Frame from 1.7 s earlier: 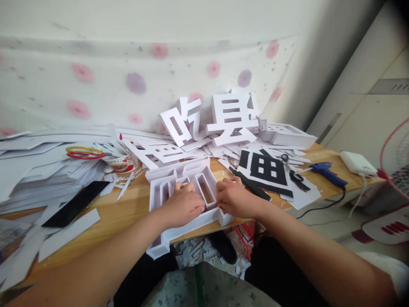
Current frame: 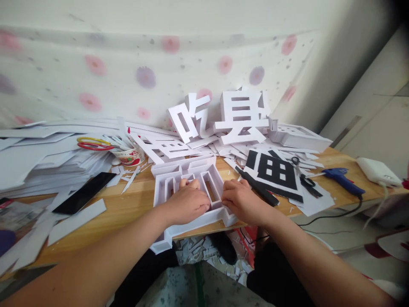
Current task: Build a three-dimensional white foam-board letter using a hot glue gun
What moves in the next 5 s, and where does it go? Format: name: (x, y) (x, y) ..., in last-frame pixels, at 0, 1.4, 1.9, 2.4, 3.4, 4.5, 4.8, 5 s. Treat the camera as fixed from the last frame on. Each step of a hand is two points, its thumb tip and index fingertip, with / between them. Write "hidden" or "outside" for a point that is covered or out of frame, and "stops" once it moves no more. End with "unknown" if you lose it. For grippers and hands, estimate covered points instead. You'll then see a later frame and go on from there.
right hand: (224, 200)/(228, 209) (222, 195)/(227, 205) (220, 197)/(227, 207) (215, 200)/(224, 204) (227, 199)/(225, 207) (222, 203)/(224, 204) (224, 199)/(226, 206) (226, 200)/(228, 207)

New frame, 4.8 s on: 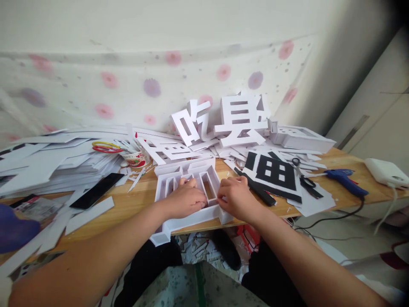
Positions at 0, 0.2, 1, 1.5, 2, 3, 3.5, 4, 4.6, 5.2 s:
left hand: (205, 202)/(201, 211) (204, 202)/(201, 210) (205, 202)/(201, 210) (204, 202)/(200, 210) (204, 202)/(201, 210) (205, 201)/(204, 206) (233, 264)/(229, 253) (213, 266)/(204, 281) (196, 251)/(199, 254) (210, 240)/(208, 249)
right hand: (219, 196)/(222, 203) (221, 197)/(223, 204) (231, 191)/(235, 196) (234, 190)/(232, 195) (238, 196)/(243, 193) (244, 195)/(249, 194) (229, 254)/(228, 251) (206, 264)/(207, 248) (213, 240)/(203, 235) (227, 247)/(201, 233)

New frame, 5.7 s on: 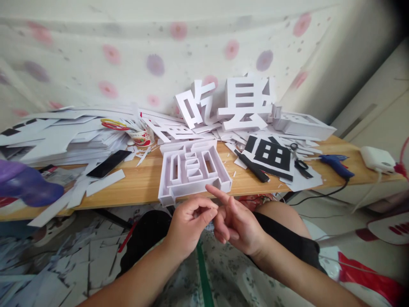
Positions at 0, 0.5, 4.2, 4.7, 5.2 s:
right hand: (228, 196)/(205, 189) (218, 206)/(205, 191) (274, 186)/(272, 185) (252, 182)/(246, 180) (221, 171)/(216, 169)

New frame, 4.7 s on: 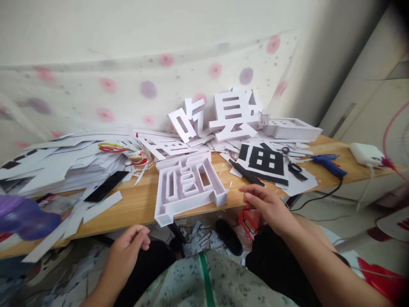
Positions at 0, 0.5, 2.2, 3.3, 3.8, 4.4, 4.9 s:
white foam letter body with raised walls: (187, 185) (186, 184) (185, 223) (204, 215) (195, 194) (201, 200) (201, 200)
flat white foam letter face: (167, 148) (167, 148) (167, 148) (167, 148) (167, 148) (142, 135) (186, 183)
left hand: (151, 230)/(149, 237) (161, 211)/(163, 212) (136, 219)/(108, 196) (156, 209)/(164, 205) (151, 155)/(152, 160) (113, 156)/(112, 153) (155, 167)/(154, 171)
right hand: (244, 192)/(240, 190) (216, 183)/(211, 181) (231, 214)/(240, 183) (224, 185)/(219, 180) (210, 172)/(209, 170) (216, 166)/(214, 165) (224, 170)/(224, 166)

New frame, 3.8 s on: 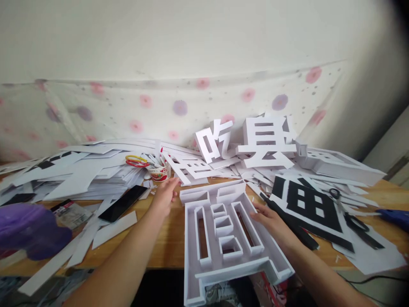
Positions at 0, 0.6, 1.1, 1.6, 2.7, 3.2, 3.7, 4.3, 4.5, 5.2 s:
white foam letter body with raised walls: (225, 235) (230, 243) stops
flat white foam letter face: (192, 167) (178, 155) (219, 221) (228, 229) stops
left hand: (179, 176)/(178, 181) (145, 175)/(144, 171) (182, 191)/(179, 195) (192, 194)/(193, 187) (192, 195)/(189, 190) stops
right hand: (249, 212)/(243, 206) (258, 206)/(251, 200) (270, 215)/(264, 204) (278, 258)/(265, 230) (281, 268)/(267, 241) (284, 291)/(266, 240) (288, 288)/(271, 242) (287, 285)/(271, 240) (284, 287)/(269, 240) (286, 289)/(269, 243)

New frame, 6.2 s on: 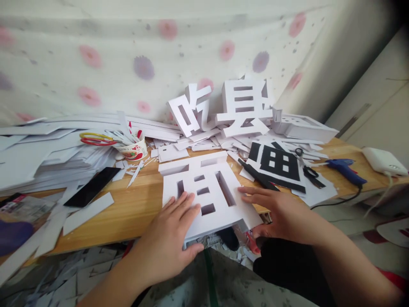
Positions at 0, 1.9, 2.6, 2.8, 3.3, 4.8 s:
flat white foam letter face: (204, 194) (195, 171) (198, 172) (199, 173) (199, 173) (196, 171)
blue hot glue gun: (344, 171) (388, 153) (293, 222) (290, 218) (291, 221) (296, 199)
left hand: (198, 244)/(204, 208) (188, 217)/(186, 208) (193, 218)/(189, 206) (193, 218)/(189, 206) (193, 219)/(189, 207) (190, 218)/(187, 207)
right hand: (252, 231)/(240, 201) (371, 156)/(365, 154) (294, 243)/(296, 245) (288, 238)/(296, 242) (289, 243)/(285, 242) (290, 214)/(270, 196)

